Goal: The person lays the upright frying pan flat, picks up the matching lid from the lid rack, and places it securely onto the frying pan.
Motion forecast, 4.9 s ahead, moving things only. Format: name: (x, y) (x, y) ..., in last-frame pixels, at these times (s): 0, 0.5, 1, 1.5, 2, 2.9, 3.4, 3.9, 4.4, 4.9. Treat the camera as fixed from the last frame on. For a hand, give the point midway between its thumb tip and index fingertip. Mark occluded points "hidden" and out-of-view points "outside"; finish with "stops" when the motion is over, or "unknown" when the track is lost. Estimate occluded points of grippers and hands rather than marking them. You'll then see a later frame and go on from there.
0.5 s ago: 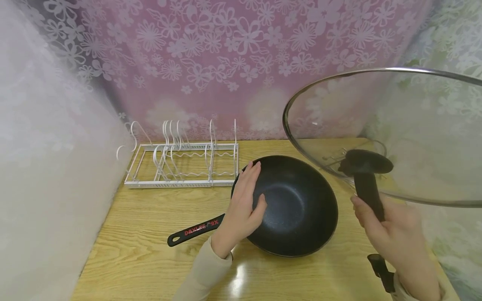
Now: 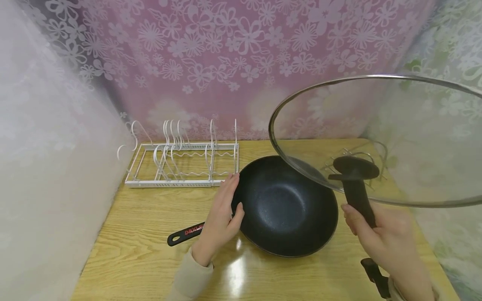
glass pan lid with black handle: (377, 143) (370, 148) (347, 153) (324, 165) (306, 179) (293, 193) (288, 195) (286, 198) (285, 201) (285, 202)
left hand: (246, 190) (233, 202) (233, 214) (233, 220) stops
right hand: (352, 217) (345, 223) (339, 229) (331, 232) (328, 233) (313, 209) (303, 203) (298, 202) (295, 202) (294, 203)

